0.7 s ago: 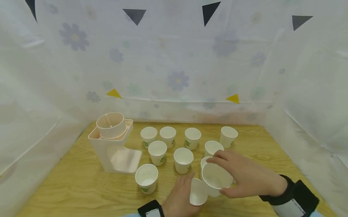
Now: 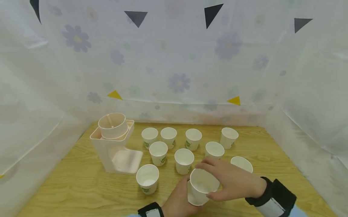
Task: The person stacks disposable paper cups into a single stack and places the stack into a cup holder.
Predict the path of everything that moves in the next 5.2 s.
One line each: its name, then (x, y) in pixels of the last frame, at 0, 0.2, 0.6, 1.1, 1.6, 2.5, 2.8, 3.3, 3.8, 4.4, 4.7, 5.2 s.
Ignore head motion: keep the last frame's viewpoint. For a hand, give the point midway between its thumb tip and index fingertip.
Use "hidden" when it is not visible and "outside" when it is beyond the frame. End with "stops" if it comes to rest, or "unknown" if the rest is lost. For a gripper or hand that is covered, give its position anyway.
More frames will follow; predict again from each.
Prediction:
white paper cup: (203, 185) (202, 185) (200, 187) (199, 190) (197, 190) stops
white paper cup: (241, 166) (241, 166) (241, 166) (241, 166) (241, 166) (241, 166) (241, 166) (238, 169) (239, 170) (237, 156) (227, 158) (207, 172)
right hand: (203, 182) (201, 182) (199, 185) (198, 188) (194, 191) (193, 195) (209, 172) (235, 163) (237, 165) (236, 153) (224, 155) (204, 171)

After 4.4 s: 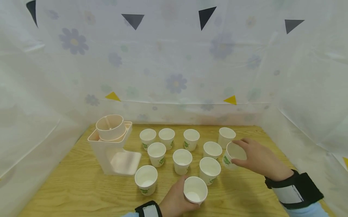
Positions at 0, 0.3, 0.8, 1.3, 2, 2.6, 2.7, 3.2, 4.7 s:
white paper cup: (196, 190) (196, 190) (196, 192) (195, 197) (195, 200) hidden hidden hidden hidden
white paper cup: (234, 155) (224, 157) (205, 171) (200, 178) (199, 184) (197, 188) (198, 188) (196, 189) (196, 190)
right hand: (233, 152) (222, 155) (202, 171) (197, 176) (197, 182) (196, 187) (195, 187) (193, 190) (206, 167)

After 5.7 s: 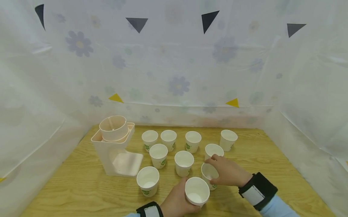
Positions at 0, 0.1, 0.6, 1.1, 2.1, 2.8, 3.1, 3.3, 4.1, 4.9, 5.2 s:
white paper cup: (197, 191) (197, 191) (197, 191) (197, 191) (197, 191) (196, 195) (196, 196) (196, 197) (196, 200) hidden hidden
white paper cup: (210, 175) (210, 175) (211, 175) (212, 172) (211, 168) (204, 177) (203, 178) (201, 179) (199, 182) (197, 186) (197, 187)
right hand: (209, 173) (209, 173) (209, 172) (209, 168) (209, 166) (200, 174) (199, 175) (197, 176) (195, 177) (193, 183) (193, 185)

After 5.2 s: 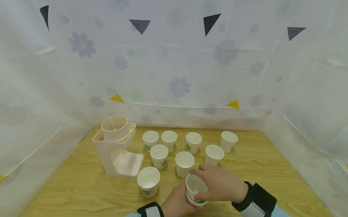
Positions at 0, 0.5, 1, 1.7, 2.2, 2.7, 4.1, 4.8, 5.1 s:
white paper cup: (214, 156) (214, 156) (214, 156) (214, 156) (214, 156) (209, 155) (215, 166) (213, 158) (208, 156)
right hand: (193, 186) (192, 189) (192, 191) (192, 182) (206, 151) (208, 151) (213, 160) (212, 157) (210, 157)

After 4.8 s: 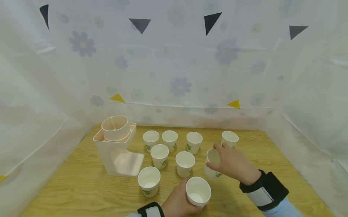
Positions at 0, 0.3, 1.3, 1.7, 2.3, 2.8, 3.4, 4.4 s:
white paper cup: (198, 191) (198, 191) (195, 196) (195, 199) hidden hidden hidden hidden
white paper cup: (214, 164) (212, 164) (202, 180) (200, 185) (196, 187) (195, 188) stops
right hand: (212, 158) (210, 157) (200, 171) (196, 176) (194, 181) (192, 186) stops

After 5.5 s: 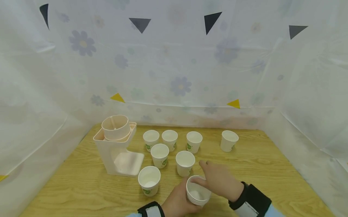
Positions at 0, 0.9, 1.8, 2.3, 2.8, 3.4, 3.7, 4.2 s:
white paper cup: (198, 190) (199, 190) (199, 189) (199, 190) (199, 190) (198, 193) (197, 198) hidden
white paper cup: (229, 140) (229, 140) (223, 141) (224, 145) (219, 145) (201, 168) (198, 177) (197, 182)
right hand: (197, 175) (221, 136) (226, 139) (228, 139) (221, 141) (200, 165) (196, 173) (196, 180)

